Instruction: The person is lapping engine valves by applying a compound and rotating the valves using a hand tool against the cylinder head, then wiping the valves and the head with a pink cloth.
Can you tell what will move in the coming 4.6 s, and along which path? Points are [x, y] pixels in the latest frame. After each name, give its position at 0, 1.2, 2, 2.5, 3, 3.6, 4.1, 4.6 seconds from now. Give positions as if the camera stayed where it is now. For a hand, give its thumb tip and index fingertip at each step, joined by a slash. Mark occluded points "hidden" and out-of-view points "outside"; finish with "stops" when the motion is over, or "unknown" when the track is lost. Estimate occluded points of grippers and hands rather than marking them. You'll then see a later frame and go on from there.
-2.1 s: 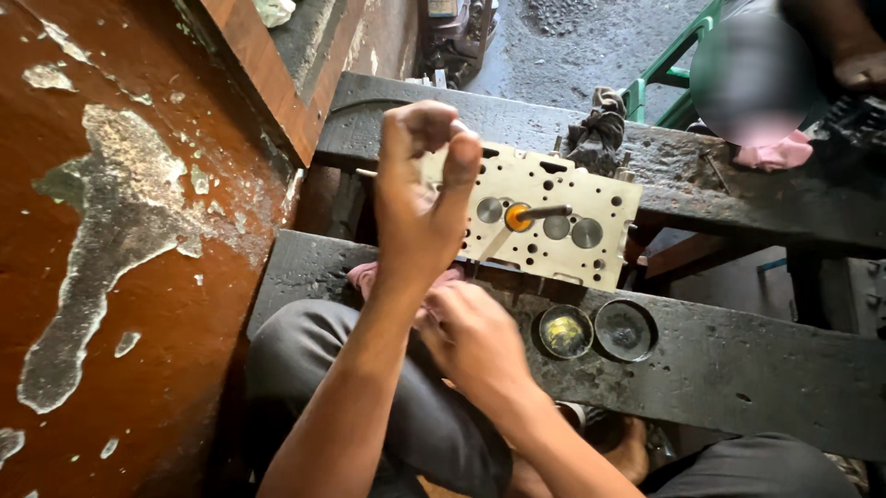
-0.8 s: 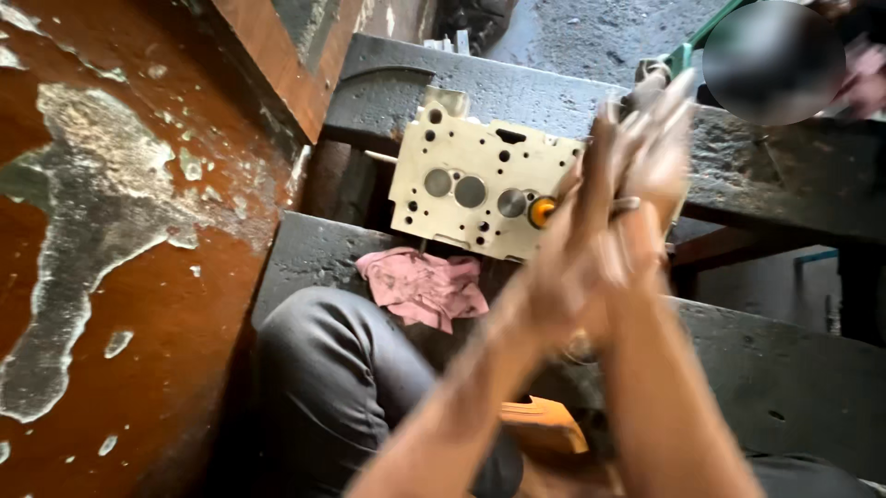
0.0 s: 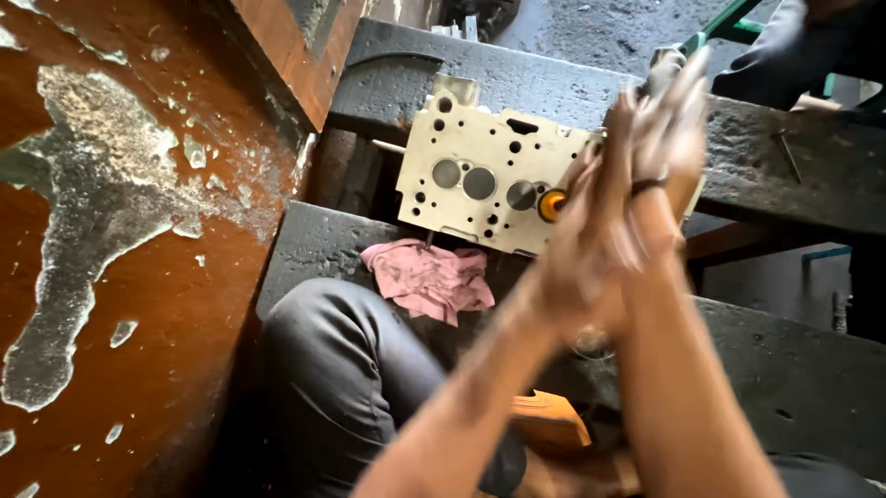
valve lapping stick with orange suction cup: [595, 195] [554, 198] [577, 203] [597, 207] [568, 202] [569, 197] [580, 203] [563, 193]
left hand: [656, 220]/[616, 107] [632, 170]/[618, 79] [485, 142]/[467, 111] [425, 95]/[403, 126] [428, 97]/[401, 128] [429, 96]/[403, 125] [429, 93]/[402, 124] [438, 91]/[405, 88]
right hand: [690, 97]/[682, 54] [669, 133]/[657, 85] [704, 138]/[668, 108] [629, 227]/[622, 216] [624, 209]/[612, 202] [624, 203]/[603, 194] [601, 184]/[617, 190] [641, 102]/[621, 173]

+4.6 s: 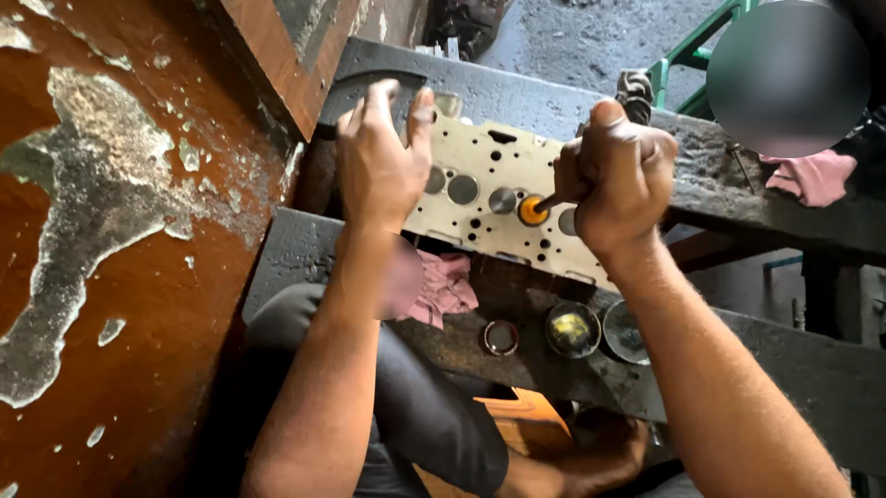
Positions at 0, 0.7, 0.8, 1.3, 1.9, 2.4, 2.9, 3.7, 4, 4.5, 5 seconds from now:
valve lapping stick with orange suction cup: [554, 201] [590, 217] [596, 219] [582, 195] [605, 210] [556, 200] [559, 203] [582, 213] [562, 200] [545, 206] [577, 201]
left hand: [434, 104]/[403, 100] [616, 142]/[623, 49] [604, 130]/[614, 59] [645, 236]/[604, 127] [615, 298]/[562, 203] [428, 113]/[400, 134] [428, 111]/[399, 136] [430, 113]/[400, 136] [431, 114]/[402, 137] [431, 112]/[404, 138] [572, 189]/[532, 129]
right hand: [625, 115]/[608, 181] [643, 187]/[595, 151] [654, 178]/[612, 139] [694, 115]/[682, 79] [763, 71]/[742, 33] [579, 203]/[578, 186] [556, 210]/[583, 190] [579, 201]/[580, 190] [563, 207]/[558, 194] [612, 116]/[595, 191] [640, 119]/[590, 120]

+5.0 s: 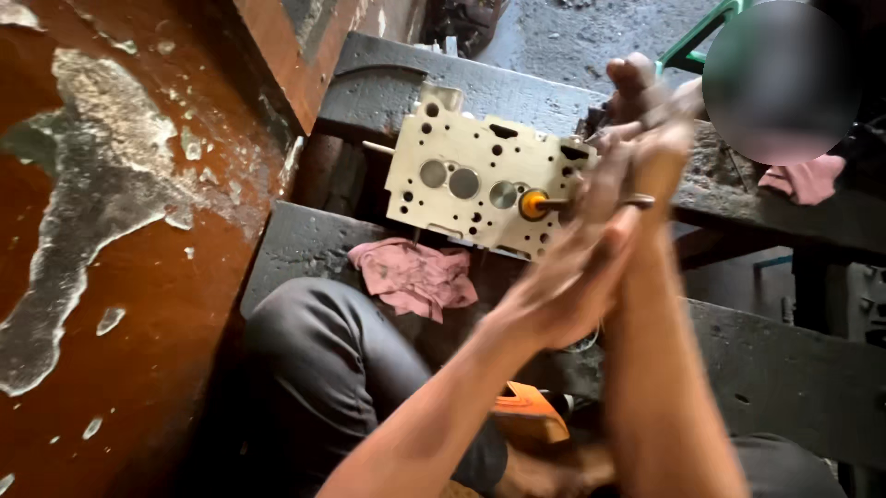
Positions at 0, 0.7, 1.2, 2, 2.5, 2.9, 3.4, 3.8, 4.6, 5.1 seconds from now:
valve lapping stick with orange suction cup: [581, 203] [581, 206] [562, 198] [565, 195] [557, 202] [560, 202] hidden hidden [573, 205] [618, 182]
left hand: [579, 191]/[538, 132] [646, 235]/[604, 130] [420, 71]/[396, 75] [429, 114]/[404, 131] [428, 108]/[402, 129] [405, 114]/[392, 64] [591, 101]/[575, 33] [612, 87]/[625, 26] [412, 114]/[392, 125] [411, 115]/[391, 127]
right hand: [647, 123]/[597, 124] [689, 122]/[687, 88] [600, 199]/[600, 181] [588, 193]/[577, 189] [554, 192]/[587, 204] [684, 128]/[646, 182] [603, 173]/[588, 126] [650, 154]/[631, 106] [581, 210]/[577, 191] [696, 166]/[672, 158]

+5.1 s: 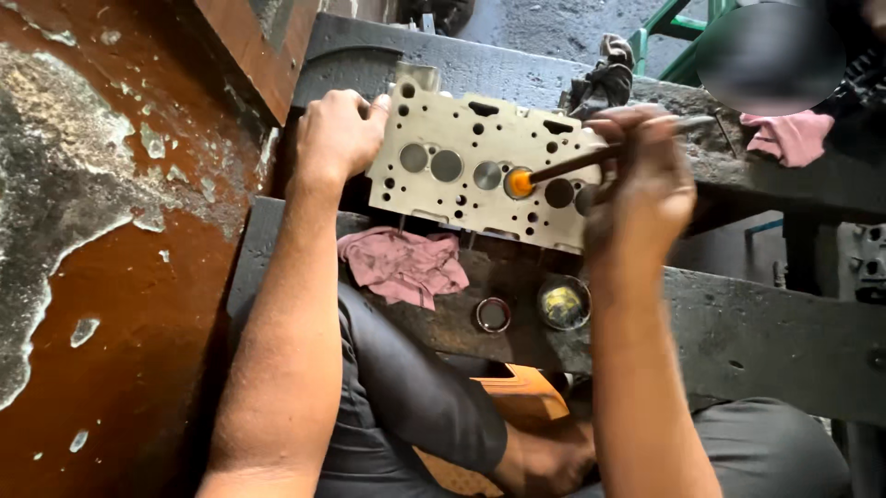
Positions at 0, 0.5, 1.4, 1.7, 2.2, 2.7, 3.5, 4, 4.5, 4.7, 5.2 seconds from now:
valve lapping stick with orange suction cup: [595, 156] [668, 335] [699, 381] [669, 369] [507, 174] [460, 183] [493, 189] [471, 187] [597, 212] [576, 226] [519, 264]
pink cloth: [403, 264] [420, 269] [474, 217] [461, 221] [404, 203] [411, 212] [415, 229] [410, 240] [418, 262] [411, 277] [366, 276]
smaller steel engine valve: [487, 176] [487, 176] [487, 176] [487, 176] [487, 176] [480, 185] [485, 192] [492, 209] [500, 229] [486, 234] [422, 252]
left hand: [383, 100]/[365, 113] [366, 250]/[352, 244] [532, 240]/[512, 183] [547, 236]/[516, 173] [378, 122]/[361, 112] [394, 134]/[387, 134] [400, 153]/[397, 147] [434, 176]/[442, 187] [438, 228]/[443, 262] [453, 256]/[460, 245] [369, 260]/[366, 281]
right hand: [673, 134]/[649, 127] [746, 262]/[693, 254] [730, 299]/[685, 288] [721, 294]/[680, 279] [590, 126]/[578, 180] [525, 134]/[546, 175] [589, 96]/[563, 132] [479, 167]/[498, 149] [636, 164]/[607, 195] [600, 188]/[584, 208] [489, 242]/[489, 242]

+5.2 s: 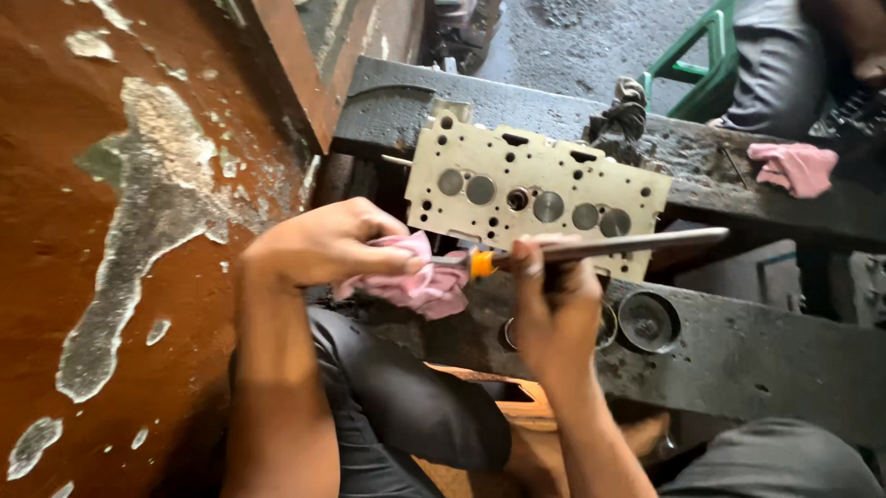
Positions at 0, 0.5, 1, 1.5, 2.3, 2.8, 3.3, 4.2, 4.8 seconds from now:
valve lapping stick with orange suction cup: [598, 248] [408, 310] [456, 320] stops
pink cloth: [413, 279] [319, 248] [266, 220] [359, 276] [419, 339] [374, 316] stops
smaller steel engine valve: [454, 261] [247, 118] [62, 77] [553, 343] [539, 321] [506, 240] [477, 209] stops
left hand: [416, 265]/[410, 285] [232, 157]/[273, 199] [131, 141]/[172, 143] [512, 332]/[501, 329] [510, 290]/[527, 263] [483, 205]/[493, 200] [465, 193]/[468, 189] [484, 198]/[483, 183] [483, 197]/[482, 183]
right hand: [527, 249]/[525, 250] [418, 339]/[438, 331] [512, 379]/[509, 352] [576, 387]/[560, 330] [570, 371]/[562, 361] [597, 357]/[598, 319] [574, 366]/[583, 358] [578, 366]/[591, 352] [579, 367]/[591, 350]

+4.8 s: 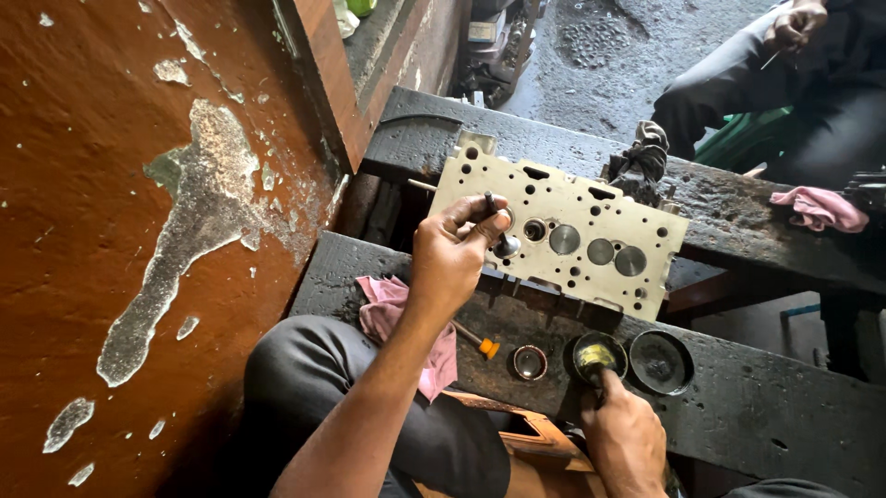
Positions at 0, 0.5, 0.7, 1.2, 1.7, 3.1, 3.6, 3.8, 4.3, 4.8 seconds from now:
smaller steel engine valve: [498, 228] [500, 229] [498, 226] [506, 224] [506, 240] [496, 238] [499, 236] [497, 237] [499, 238] [507, 244]
left hand: [506, 218]/[506, 205] [498, 214]/[502, 205] [494, 211]/[497, 200] [506, 220]/[505, 195] [505, 236]/[508, 221] [500, 239]/[503, 223] [500, 239]/[502, 221] [503, 241]/[504, 221] [505, 245]/[507, 227] [508, 246]/[512, 227]
right hand: [586, 395]/[600, 379] [586, 397]/[598, 378] [587, 396]/[600, 374] [560, 354]/[590, 287] [488, 338]/[563, 251] [520, 319]/[514, 276] [513, 315]/[562, 252] [511, 320]/[538, 263] [518, 317]/[574, 256] [519, 316]/[558, 253]

